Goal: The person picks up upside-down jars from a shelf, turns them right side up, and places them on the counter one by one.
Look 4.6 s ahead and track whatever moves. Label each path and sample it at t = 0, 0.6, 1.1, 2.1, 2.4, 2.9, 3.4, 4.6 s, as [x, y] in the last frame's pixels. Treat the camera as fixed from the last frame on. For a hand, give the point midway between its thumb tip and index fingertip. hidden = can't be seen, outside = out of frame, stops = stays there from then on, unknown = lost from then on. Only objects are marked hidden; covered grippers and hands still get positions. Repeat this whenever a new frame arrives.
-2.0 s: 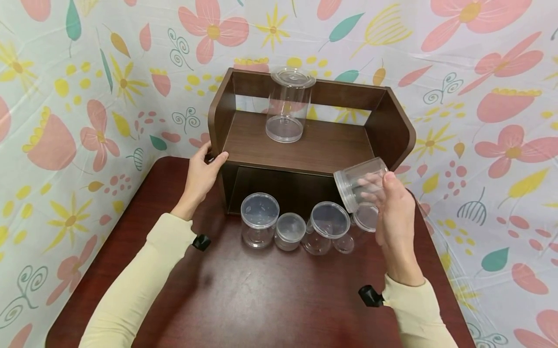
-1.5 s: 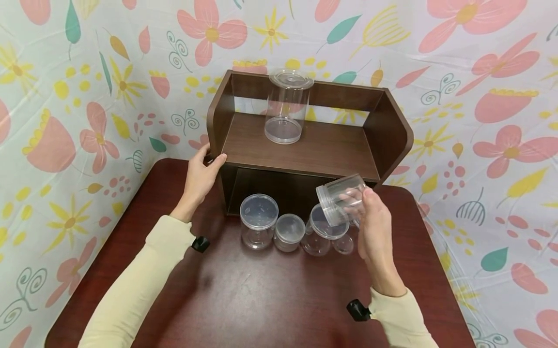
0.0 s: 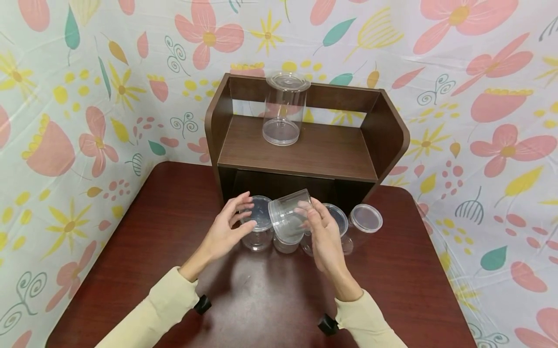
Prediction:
small clear plastic jar with lid: [290, 215] [275, 218] [272, 218] [241, 196] [227, 191] [210, 190] [207, 199] [223, 223]
left hand: [262, 208] [272, 220] [271, 218] [237, 197] [223, 189] [207, 186] [208, 194] [226, 218]
right hand: [317, 204] [299, 212] [294, 215] [382, 182] [398, 176] [391, 168] [386, 169] [387, 171]

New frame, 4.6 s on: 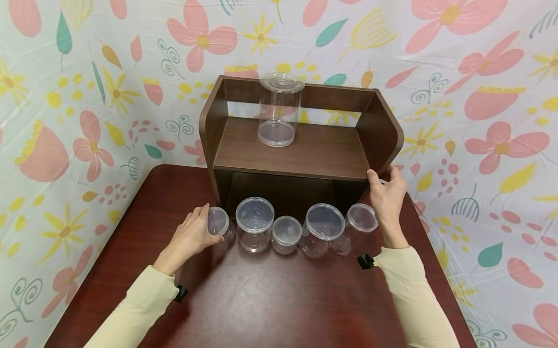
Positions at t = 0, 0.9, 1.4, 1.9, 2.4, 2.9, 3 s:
left hand: [223, 220] [231, 227] [233, 227] [235, 205] [254, 147] [277, 94] [278, 89]

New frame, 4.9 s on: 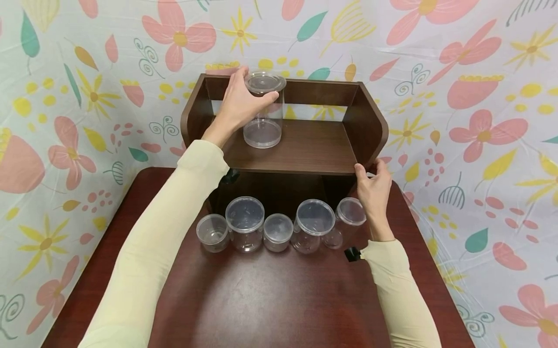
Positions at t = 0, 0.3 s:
large tall clear plastic jar with lid: [263, 110] [252, 112]
left hand: [270, 78] [255, 80]

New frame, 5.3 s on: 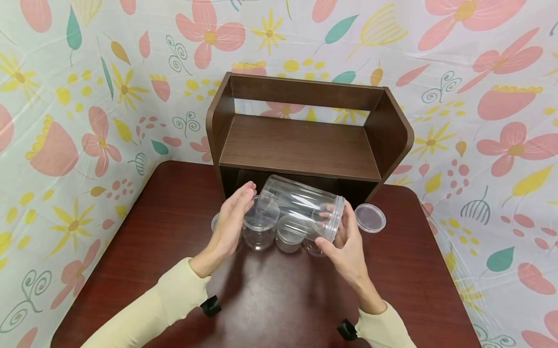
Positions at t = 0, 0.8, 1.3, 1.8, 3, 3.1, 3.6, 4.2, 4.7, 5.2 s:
large tall clear plastic jar with lid: [301, 209] [339, 205] [368, 206] [402, 202] [446, 202] [441, 206] [417, 219] [393, 229] [389, 234] [386, 234]
left hand: [261, 187] [225, 166] [219, 156] [227, 151] stops
right hand: [336, 219] [379, 207] [413, 203] [449, 196] [484, 192] [478, 194] [444, 209] [417, 219] [412, 225] [408, 225]

